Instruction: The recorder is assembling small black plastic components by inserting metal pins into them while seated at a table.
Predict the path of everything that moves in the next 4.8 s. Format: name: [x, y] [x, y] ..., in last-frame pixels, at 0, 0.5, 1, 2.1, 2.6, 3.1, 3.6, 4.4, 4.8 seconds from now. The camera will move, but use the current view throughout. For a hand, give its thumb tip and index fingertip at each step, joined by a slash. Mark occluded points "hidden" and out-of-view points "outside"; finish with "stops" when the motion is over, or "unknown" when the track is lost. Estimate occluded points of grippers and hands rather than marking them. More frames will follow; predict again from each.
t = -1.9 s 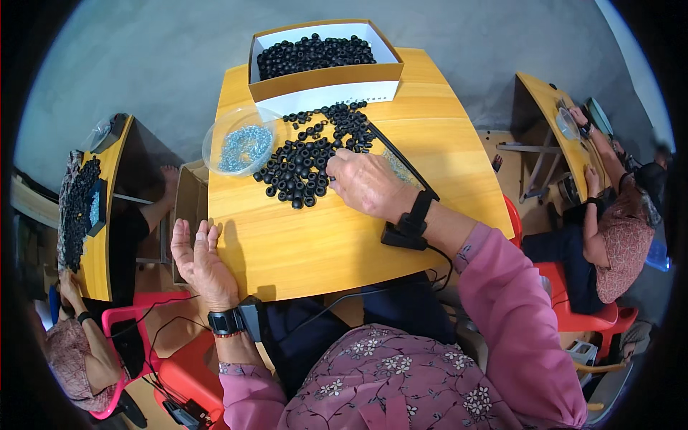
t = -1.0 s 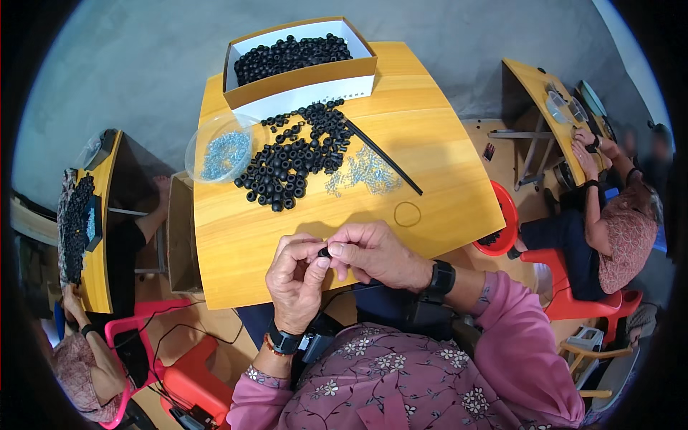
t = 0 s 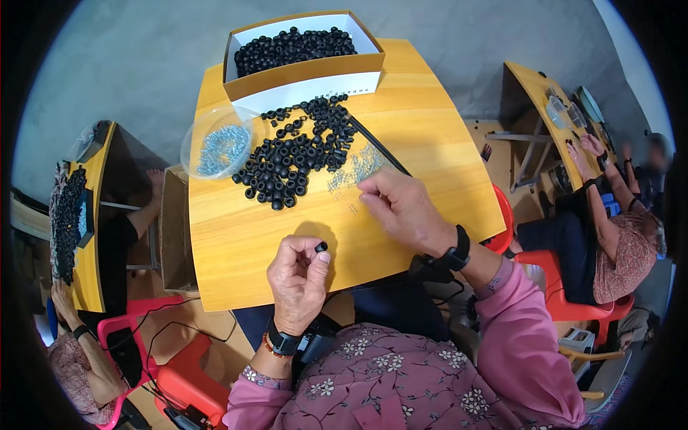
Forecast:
round black plastic shell: [321, 247] [322, 246] [317, 245] [308, 241] stops
small metal spring: [353, 207] [337, 223] [317, 242] [307, 239] [312, 240] [309, 240] [309, 240] hidden hidden
small black plastic plunger: hidden hidden hidden hidden [319, 166] [330, 218] [333, 238] [315, 237] [314, 240]
left hand: [326, 251]/[319, 247] [324, 251]/[318, 244] [319, 248]/[316, 243] [309, 243]/[308, 238] [313, 244]/[311, 240] [311, 245]/[309, 240] [308, 244]/[307, 239] [310, 245]/[312, 239] [311, 245]/[312, 241]
right hand: [367, 197]/[368, 191] [352, 213]/[355, 205] [328, 240]/[322, 235] [341, 200]/[332, 197] [322, 170]/[324, 164] [336, 220]/[338, 213] [337, 244]/[330, 236] [325, 241]/[319, 233] [324, 240]/[319, 235]

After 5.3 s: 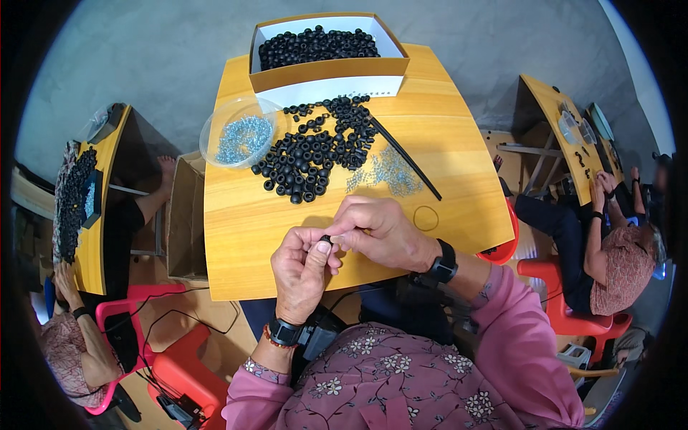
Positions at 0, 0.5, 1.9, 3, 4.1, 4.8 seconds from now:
round black plastic shell: [325, 240] hidden [321, 237] [304, 232] hidden hidden
left hand: [326, 240]/[328, 236] [323, 240]/[327, 240] [319, 239]/[322, 238] [305, 238]/[303, 228] [212, 224]/[199, 212] [333, 247]/[329, 240]
right hand: [338, 238]/[331, 235] [337, 243]/[323, 237] [328, 253]/[321, 224] [339, 250]/[332, 227] [357, 156]/[358, 150] [376, 194]/[374, 189]

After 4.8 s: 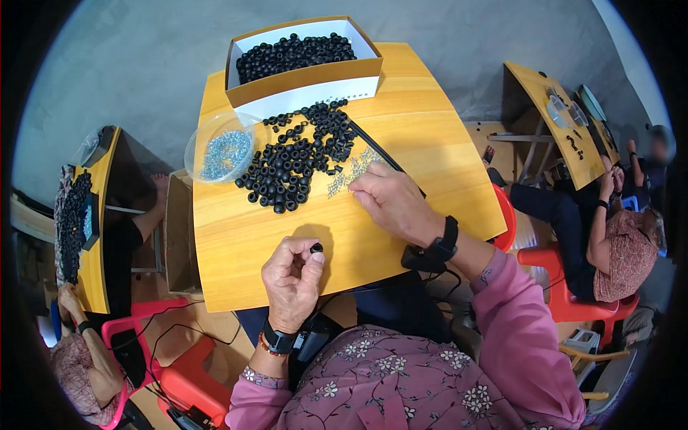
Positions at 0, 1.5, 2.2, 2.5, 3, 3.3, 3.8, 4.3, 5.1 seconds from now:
round black plastic shell: [316, 248] [309, 244] [313, 244] [310, 242] [306, 243] [305, 242] [304, 241] [303, 241] [308, 244]
small black plastic plunger: hidden hidden hidden hidden [320, 233] [314, 232] [309, 238] [309, 236] [307, 242]
left hand: [318, 253]/[314, 246] [313, 248]/[311, 242] [314, 248]/[310, 242] [311, 246]/[310, 239] [306, 246]/[305, 240] [307, 244]/[306, 238] [304, 243]/[305, 238] [305, 243]/[305, 238] [311, 245]/[309, 241]
right hand: [358, 197]/[355, 193] [325, 252]/[319, 245] [344, 165]/[347, 165] [346, 167]/[351, 168] [328, 233]/[325, 231] [322, 235]/[319, 229] [318, 243]/[311, 234] [319, 238]/[315, 234] [323, 241]/[311, 239]

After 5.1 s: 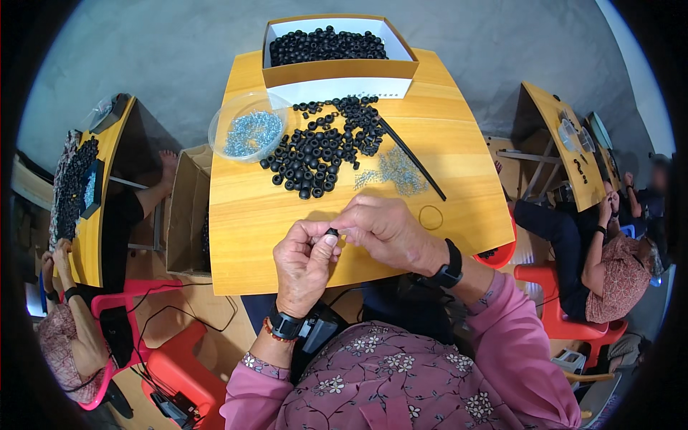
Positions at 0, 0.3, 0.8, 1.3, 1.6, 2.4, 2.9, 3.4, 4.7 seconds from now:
left hand: [334, 235]/[332, 230] [334, 236]/[332, 232] [332, 234]/[329, 231] [326, 232]/[324, 230] stops
right hand: [349, 232]/[338, 228] [350, 232]/[334, 230] [340, 230]/[328, 224] [338, 246]/[318, 225] [333, 250]/[322, 219] [330, 244]/[320, 221] [328, 245]/[317, 216] [327, 246]/[315, 221] [341, 232]/[334, 224]

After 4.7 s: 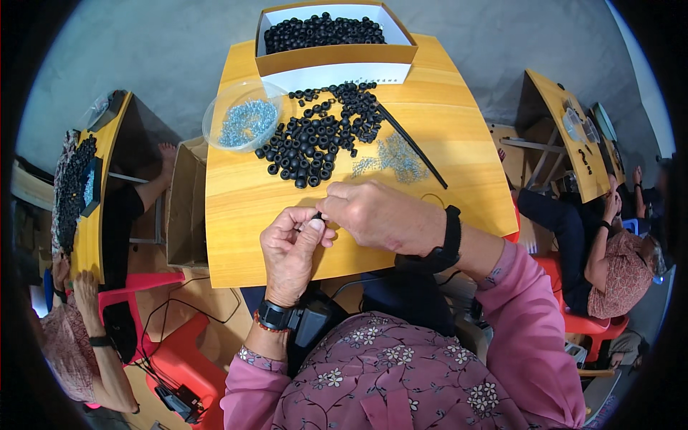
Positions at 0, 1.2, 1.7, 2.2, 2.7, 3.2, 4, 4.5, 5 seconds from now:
round black plastic shell: hidden hidden hidden hidden hidden hidden hidden [333, 192] [339, 213]
left hand: [319, 219]/[323, 216] [311, 216]/[316, 220] [304, 215]/[305, 218] [303, 211]/[309, 208] [312, 219]/[315, 216] [308, 211]/[314, 208] [193, 214]/[161, 209] [202, 212]/[181, 201] [298, 225]/[289, 204]
right hand: [338, 221]/[331, 214] [327, 236]/[311, 207] [316, 235]/[312, 209] [320, 225]/[328, 213] [325, 228]/[329, 215] [322, 224]/[326, 210] [350, 176]/[345, 166] [340, 193]/[335, 188] [345, 218]/[345, 210]

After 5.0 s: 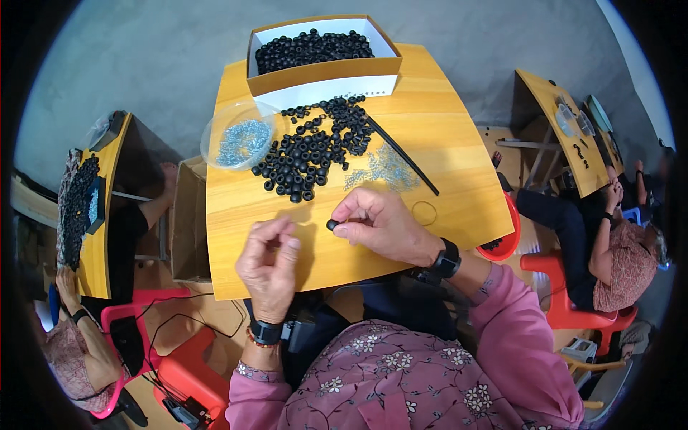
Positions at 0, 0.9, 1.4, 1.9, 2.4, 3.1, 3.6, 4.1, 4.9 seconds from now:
round black plastic shell: [332, 225] [321, 237] stops
small metal spring: hidden hidden hidden hidden [366, 213] hidden hidden [321, 228] [323, 233]
left hand: [293, 238]/[284, 219] [323, 240]/[322, 229] [325, 240]/[325, 225] [327, 241]/[324, 226] [331, 241]/[328, 227] [329, 241]/[325, 227] [325, 237]/[316, 225] [323, 235]/[317, 227] [325, 237]/[321, 231]
right hand: [338, 230]/[338, 222] [355, 189]/[348, 183] [367, 171]/[365, 171] [369, 182]/[367, 179] [380, 191]/[380, 186] [374, 211]/[377, 209] [328, 229]/[325, 225] [341, 230]/[330, 221] [356, 157]/[356, 158]

